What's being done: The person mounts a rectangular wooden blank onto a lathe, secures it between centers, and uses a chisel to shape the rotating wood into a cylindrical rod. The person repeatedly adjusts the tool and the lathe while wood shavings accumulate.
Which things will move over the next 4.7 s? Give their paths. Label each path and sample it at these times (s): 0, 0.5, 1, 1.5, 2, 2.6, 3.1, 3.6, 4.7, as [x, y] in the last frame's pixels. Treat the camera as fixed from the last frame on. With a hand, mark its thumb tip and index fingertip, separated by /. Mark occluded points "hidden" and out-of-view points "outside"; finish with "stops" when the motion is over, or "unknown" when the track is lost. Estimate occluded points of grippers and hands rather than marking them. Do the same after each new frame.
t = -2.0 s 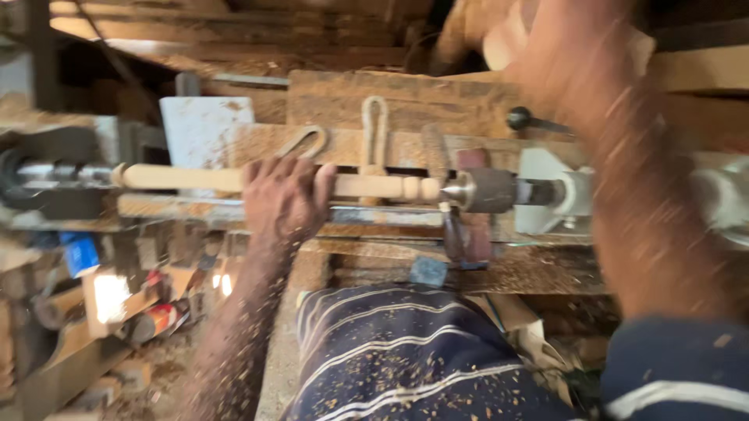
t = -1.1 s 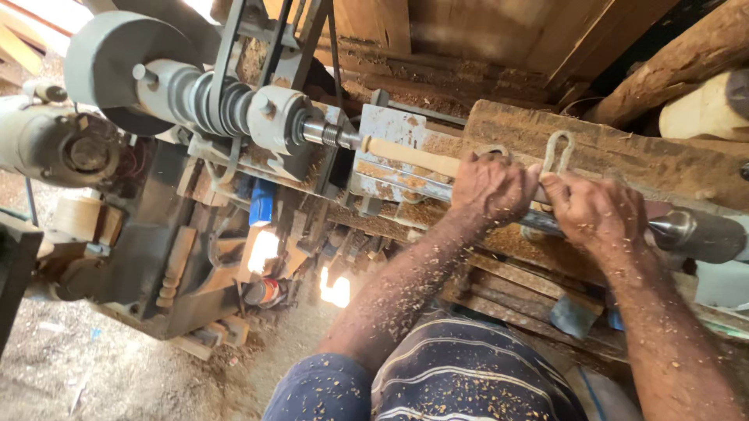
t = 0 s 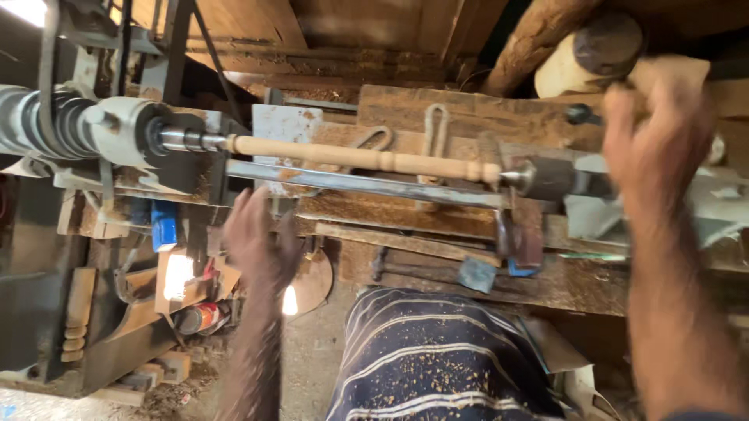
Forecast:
turned wooden spindle: [365, 159] [324, 169] [273, 167] [308, 146] [252, 141] [199, 280] [275, 298] [340, 238] [306, 401]
metal locking lever with black knob: [597, 118] [625, 94] [577, 103] stops
left hand: [289, 211]/[264, 186] [401, 128]/[388, 135] [363, 123]/[359, 139] [396, 140]/[367, 144] [206, 108]/[259, 113] [136, 357]/[186, 313] outside/[246, 401] outside outside
right hand: [612, 99]/[625, 87] [557, 66]/[565, 67] [592, 106]/[595, 110] [606, 98]/[606, 107] [644, 194]/[600, 196] [296, 340]/[294, 301] [310, 323]/[317, 305] [369, 306]/[355, 297] [350, 351]/[317, 340]

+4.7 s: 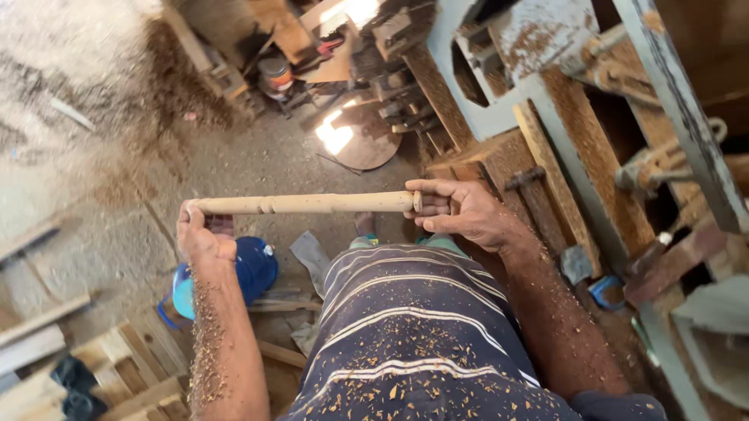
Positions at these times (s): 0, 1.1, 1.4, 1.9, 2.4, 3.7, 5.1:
turned wooden spindle: [304, 203] [630, 356] [581, 367] [567, 280] [572, 234] [582, 226] [582, 226]
rectangular wooden blank: [558, 187] [656, 281] [675, 275] [625, 178] [657, 50] [681, 173] outside
left hand: [189, 205]/[191, 200] [571, 250]/[589, 245] [573, 247]/[588, 239] [499, 145]/[514, 136] [484, 110]/[491, 85] [600, 158]/[588, 124] [689, 23]/[664, 37]
right hand: [428, 226]/[409, 188] [610, 409]/outside [589, 413]/outside [563, 299]/[589, 303] [557, 224]/[572, 214] [611, 261]/[615, 242] outside

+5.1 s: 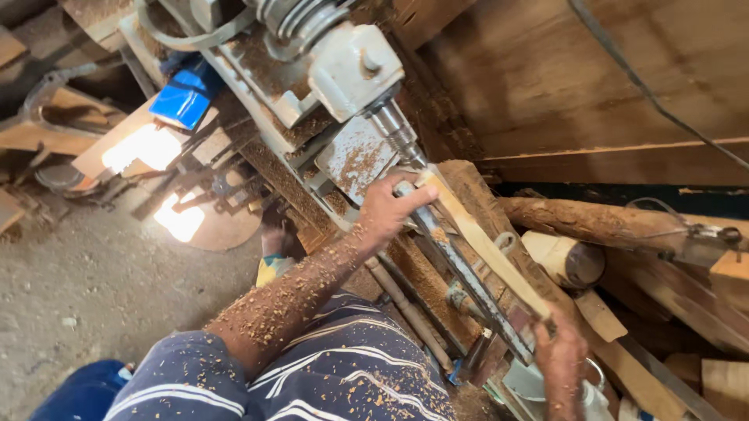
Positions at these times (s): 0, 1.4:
rectangular wooden blank: [486, 246] [498, 266]
left hand: [433, 193]/[426, 185] [526, 346]/[536, 319]
right hand: [536, 323]/[547, 302] [533, 376]/[576, 351]

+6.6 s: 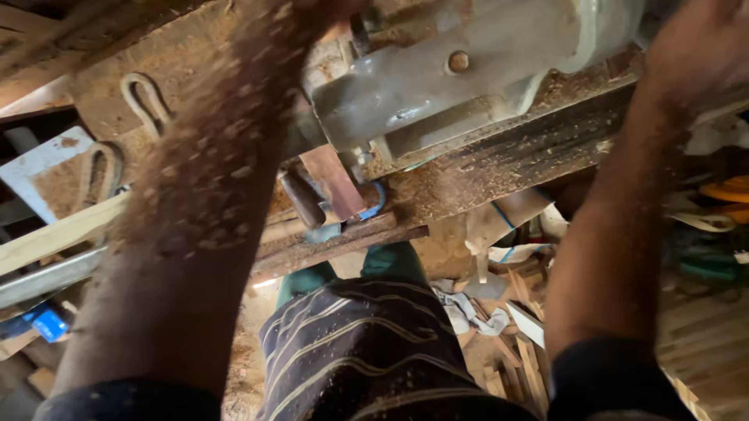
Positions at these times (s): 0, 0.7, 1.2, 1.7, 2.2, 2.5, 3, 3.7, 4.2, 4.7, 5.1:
wood-handled chisel: hidden hidden hidden hidden hidden hidden hidden [153, 285] [122, 348] [103, 327] [142, 313]
metal locking lever with black knob: hidden [289, 80] hidden hidden hidden hidden hidden outside stops

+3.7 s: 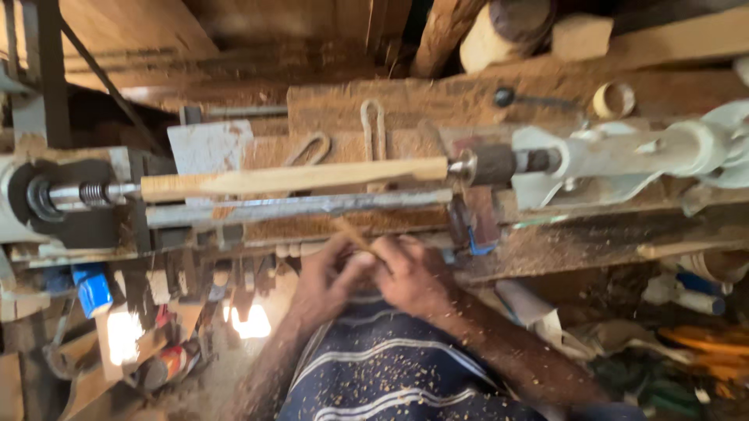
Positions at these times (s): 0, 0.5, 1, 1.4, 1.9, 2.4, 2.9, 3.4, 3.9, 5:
wood-handled chisel: [358, 240] [286, 292] [294, 263] [315, 266] [277, 282] [224, 280] [191, 280] [183, 270] [182, 268] [188, 266]
left hand: [362, 257]/[363, 246] [295, 280]/[304, 274] [318, 270]/[324, 264] [327, 269]/[330, 260] [260, 269]/[274, 263] [218, 262]/[236, 262] [183, 245]/[197, 255] [169, 238]/[183, 258] [160, 235]/[178, 254] [162, 234]/[183, 251]
right hand: [363, 259]/[371, 249] [367, 172]/[374, 152] [371, 224]/[369, 204] [371, 212]/[371, 194] [302, 278]/[298, 261] [220, 316]/[231, 271] [183, 313]/[197, 269] [184, 304]/[194, 265] [188, 295]/[191, 260] [195, 291]/[196, 256]

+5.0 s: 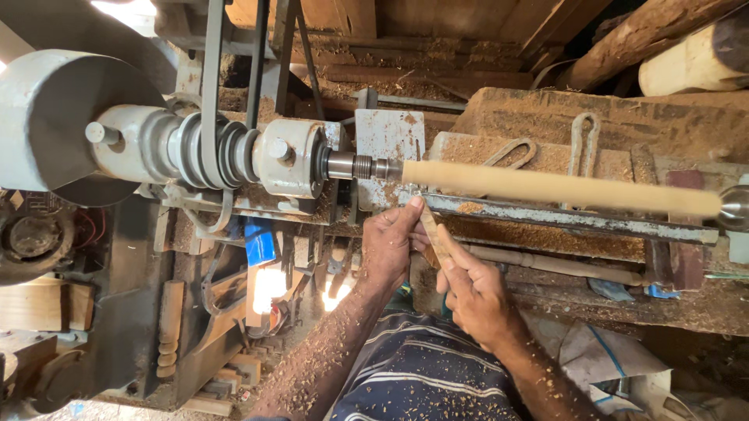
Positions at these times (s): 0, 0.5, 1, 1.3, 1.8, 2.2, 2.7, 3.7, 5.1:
left hand: [416, 202]/[427, 222] [409, 195]/[423, 215] [416, 203]/[422, 225] [420, 205]/[426, 228] [412, 201]/[421, 222] [406, 199]/[420, 216] [432, 204]/[435, 226] [431, 201]/[436, 224] [428, 198]/[436, 223]

